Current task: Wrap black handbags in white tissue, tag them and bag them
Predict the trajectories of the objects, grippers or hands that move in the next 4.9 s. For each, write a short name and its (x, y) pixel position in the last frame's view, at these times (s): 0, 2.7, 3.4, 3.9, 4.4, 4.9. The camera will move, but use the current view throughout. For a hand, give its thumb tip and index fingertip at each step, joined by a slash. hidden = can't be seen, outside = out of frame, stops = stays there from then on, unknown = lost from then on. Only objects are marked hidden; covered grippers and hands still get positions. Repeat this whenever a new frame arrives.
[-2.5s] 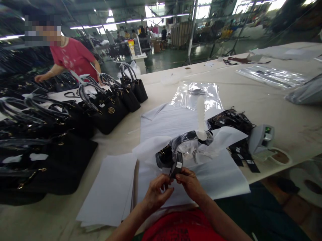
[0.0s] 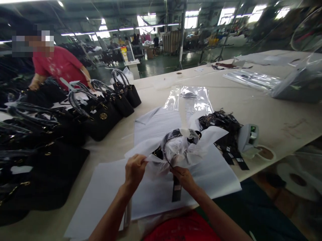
black handbag: (175, 150) (167, 155) (179, 149) stops
white tissue sheet: (176, 155) (167, 153) (182, 150) stops
white paper card: (98, 197) (98, 197) (98, 197) (98, 197) (87, 196) (88, 194)
left hand: (145, 161)/(146, 161) (159, 152)/(153, 152) (147, 179)/(142, 177) (125, 205)/(114, 205) (124, 210)/(112, 206) (113, 216)/(110, 207)

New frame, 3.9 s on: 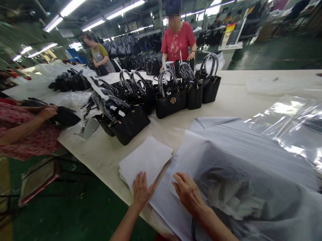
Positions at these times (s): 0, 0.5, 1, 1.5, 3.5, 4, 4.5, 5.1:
white paper card: (145, 164) (143, 162) (143, 161) (203, 160) hidden hidden (262, 160) (262, 160)
clear plastic bag: (287, 127) (287, 127) (287, 127) (287, 127) (314, 139) (306, 138) (285, 137) (270, 140)
left hand: (150, 182)/(144, 173) (148, 186)/(143, 174) (141, 181)/(142, 172) (175, 163)/(186, 156) unknown
right hand: (176, 183)/(172, 178) (167, 163)/(162, 162) (159, 159)/(161, 163) (229, 203)/(212, 185) (291, 157)/(287, 157) (276, 154)/(270, 151) (258, 145)/(261, 149) (255, 146)/(259, 151)

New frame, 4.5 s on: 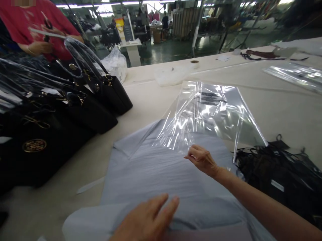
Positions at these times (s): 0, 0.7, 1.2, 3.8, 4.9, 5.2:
white paper card: (196, 236) (196, 236) (196, 236) (196, 236) outside outside
clear plastic bag: (199, 124) (189, 133) (178, 139) (173, 163) (170, 185) (173, 187)
left hand: (167, 206)/(173, 183) (161, 148)/(161, 150) (142, 150)/(144, 147) (107, 227)/(115, 219) outside/(105, 230) outside/(98, 233)
right hand: (185, 154)/(190, 158) (183, 168)/(189, 170) (191, 171)/(198, 174) unknown

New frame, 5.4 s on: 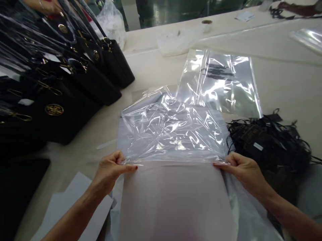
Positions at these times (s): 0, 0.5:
white paper card: (176, 202) (184, 198)
clear plastic bag: (173, 127) (179, 135)
left hand: (137, 165)/(118, 165) (127, 172)/(124, 184)
right hand: (217, 162)/(240, 169) (225, 176)/(229, 180)

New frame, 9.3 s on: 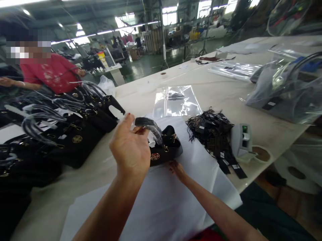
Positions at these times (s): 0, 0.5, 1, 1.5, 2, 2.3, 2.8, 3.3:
black handbag with gold emblem: (162, 149) (167, 143) (171, 138) (163, 140) stops
white tissue sheet: (169, 197) (169, 197) (169, 197) (169, 197) (173, 192) (164, 190) (145, 152) (147, 149)
right hand: (167, 162)/(167, 162) (196, 163)/(192, 160) (262, 160)/(257, 156) (210, 157)/(208, 146) (190, 176)/(188, 170) (179, 171)/(167, 163) (176, 123)/(172, 121) (147, 111)/(147, 94)

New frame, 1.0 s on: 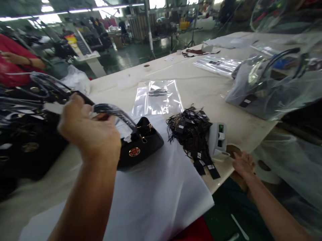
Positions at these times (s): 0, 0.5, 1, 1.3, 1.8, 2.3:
black handbag with gold emblem: (137, 145) (130, 147) stops
white tissue sheet: (153, 194) (153, 194) (146, 201) (129, 205) (108, 163) (115, 157)
left hand: (87, 94)/(87, 92) (148, 172)/(137, 151) (137, 228)/(144, 215) (128, 184)/(131, 183) (124, 144)/(127, 139) (132, 144)/(130, 131)
right hand: (234, 158)/(230, 154) (182, 162)/(182, 149) (160, 184)/(159, 178) (145, 183)/(127, 178) (144, 127)/(141, 124) (105, 115)/(105, 94)

